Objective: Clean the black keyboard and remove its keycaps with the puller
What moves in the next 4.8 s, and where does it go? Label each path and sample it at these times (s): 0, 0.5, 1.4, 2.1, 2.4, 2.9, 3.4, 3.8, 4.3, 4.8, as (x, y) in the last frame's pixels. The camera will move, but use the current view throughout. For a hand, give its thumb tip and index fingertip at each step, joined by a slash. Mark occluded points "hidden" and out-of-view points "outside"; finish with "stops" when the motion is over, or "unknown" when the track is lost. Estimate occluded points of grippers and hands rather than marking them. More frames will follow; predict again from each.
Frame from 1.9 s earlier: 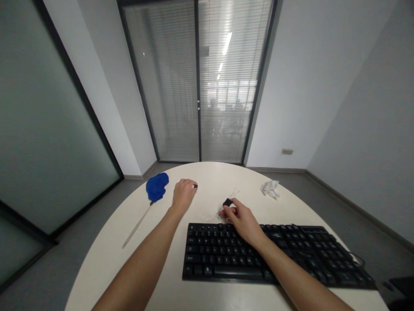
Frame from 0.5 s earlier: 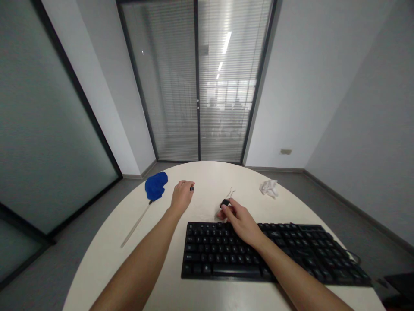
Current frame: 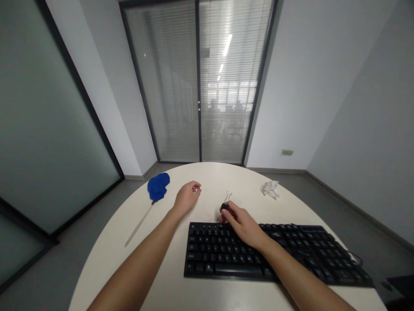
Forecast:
black wire keycap puller: (224, 206) (225, 212) (229, 206) (233, 200) stops
black keycap: hidden hidden (222, 223) (224, 214) (225, 214) (225, 216) (221, 207) (197, 179) (199, 188) (198, 189)
left hand: (199, 191)/(201, 188) (216, 231)/(220, 224) (221, 226)/(221, 223) (222, 216)/(227, 212) (223, 217)/(228, 213) (224, 218)/(230, 215) (220, 210)/(224, 208) (196, 182)/(198, 179) (199, 191)/(201, 188) (197, 191)/(199, 189)
right hand: (223, 210)/(223, 216) (224, 218)/(227, 223) (226, 209)/(228, 216) (231, 202)/(229, 208) (230, 203)/(229, 207) (229, 204)/(228, 208) (230, 202)/(229, 206) (229, 204)/(228, 208) stops

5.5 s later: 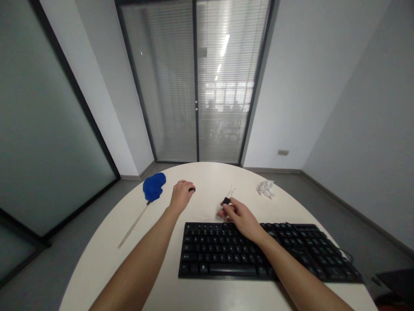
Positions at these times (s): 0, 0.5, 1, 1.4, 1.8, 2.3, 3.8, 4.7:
black wire keycap puller: (226, 201) (226, 201) (227, 207) (229, 211) (232, 207) (232, 204) stops
black keycap: hidden hidden hidden hidden (227, 226) (225, 217) (205, 183) (198, 188)
left hand: (193, 192)/(196, 189) (198, 193)/(200, 189) (218, 229)/(221, 224) (222, 228)/(224, 224) (225, 228)/(226, 224) (223, 221)/(226, 214) (205, 185)/(207, 182) (197, 191)/(199, 189)
right hand: (223, 205)/(223, 210) (224, 204)/(223, 209) (226, 213)/(229, 220) (228, 217)/(233, 223) (229, 212)/(232, 218) (230, 208)/(229, 213) (228, 206)/(226, 209) (227, 208)/(226, 213)

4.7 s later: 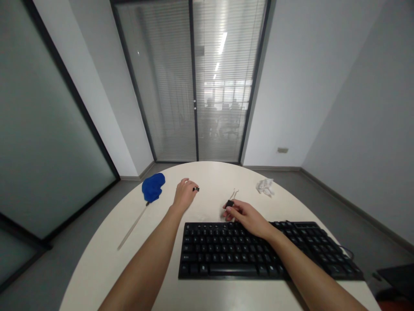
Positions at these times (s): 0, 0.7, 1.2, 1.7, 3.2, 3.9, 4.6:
black wire keycap puller: (229, 204) (229, 204) (232, 203) (234, 208) (237, 206) (240, 200) (240, 198)
black keycap: hidden hidden hidden hidden (233, 224) (231, 213) (231, 211)
left hand: (196, 191)/(199, 189) (195, 191)/(197, 189) (203, 191)/(205, 187) (226, 222)/(228, 220) (231, 228)/(231, 218) (229, 217)/(231, 210) (229, 215)/(233, 212)
right hand: (227, 208)/(226, 212) (227, 208)/(226, 212) (229, 206)/(228, 212) (231, 214)/(235, 220) (234, 212)/(233, 216) (236, 204)/(235, 208) (237, 204)/(235, 204)

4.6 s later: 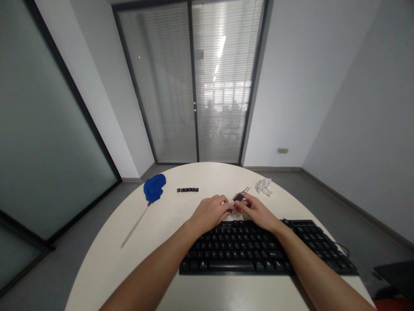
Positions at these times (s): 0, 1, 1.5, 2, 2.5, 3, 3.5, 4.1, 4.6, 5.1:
black wire keycap puller: (239, 197) (239, 198) (237, 200) (235, 202) (234, 202) (234, 202) (235, 202) (240, 202) (240, 211) (240, 206)
black keycap: (230, 210) (217, 197) (212, 192) (203, 187) stops
left hand: (229, 214)/(233, 210) (233, 217)/(235, 213) (212, 195)/(213, 192) (203, 189)/(205, 188) (201, 191)/(203, 190) (200, 191)/(202, 189) (201, 191)/(202, 189) (218, 206)/(218, 202) (230, 224)/(232, 222) (231, 224)/(233, 223)
right hand: (236, 202)/(234, 203) (235, 202)/(232, 201) (233, 204)/(231, 204) (231, 205)/(229, 207) (231, 205)/(229, 207) (230, 205)/(229, 208) (230, 206)/(230, 209) (236, 207)/(236, 211) (235, 219)/(235, 219) (237, 213)/(237, 216)

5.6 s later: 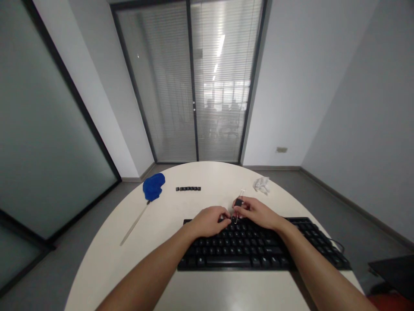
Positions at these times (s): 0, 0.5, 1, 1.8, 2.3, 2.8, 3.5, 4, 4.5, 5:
black wire keycap puller: (238, 202) (238, 197) (238, 195) (235, 200) (234, 201) (233, 202) (233, 202) (246, 199) (240, 210) (243, 207)
black keycap: (234, 219) (229, 210) (229, 208) (231, 213) (205, 172) (206, 187) stops
left hand: (230, 222)/(231, 220) (227, 214)/(228, 210) (226, 213)/(231, 208) (229, 216)/(232, 212) (205, 177)/(206, 173) (205, 189)/(207, 187) (203, 190)/(205, 188) (207, 192)/(209, 187) (234, 220)/(237, 217) (233, 221)/(237, 220)
right hand: (235, 208)/(234, 211) (234, 201)/(230, 200) (234, 199)/(230, 198) (231, 204)/(230, 207) (229, 205)/(228, 207) (229, 206)/(228, 208) (229, 206)/(228, 209) (241, 205)/(239, 206) (238, 218)/(241, 222) (240, 214)/(240, 216)

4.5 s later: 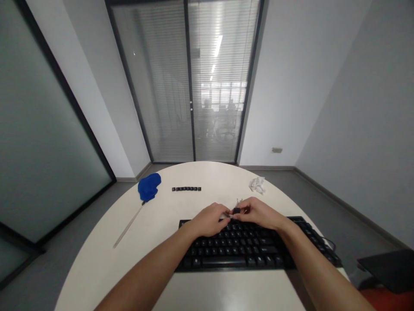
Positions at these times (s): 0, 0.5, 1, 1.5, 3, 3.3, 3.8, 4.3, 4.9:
black wire keycap puller: (236, 210) (239, 207) (236, 205) (210, 203) (215, 198) stops
black keyboard: (256, 243) (256, 243) (255, 243) (221, 239) stops
left hand: (230, 220)/(233, 216) (229, 221)/(232, 220) (229, 220)/(229, 222) (200, 216)/(201, 219) (206, 214)/(207, 210) (205, 214)/(208, 208) (206, 215)/(209, 212) stops
right hand: (234, 217)/(237, 222) (236, 214)/(235, 215) (234, 213)/(235, 215) (208, 210)/(210, 213) (209, 202)/(206, 205) (210, 201)/(206, 202) (210, 202)/(208, 199) (209, 204)/(208, 202) (209, 204)/(209, 205)

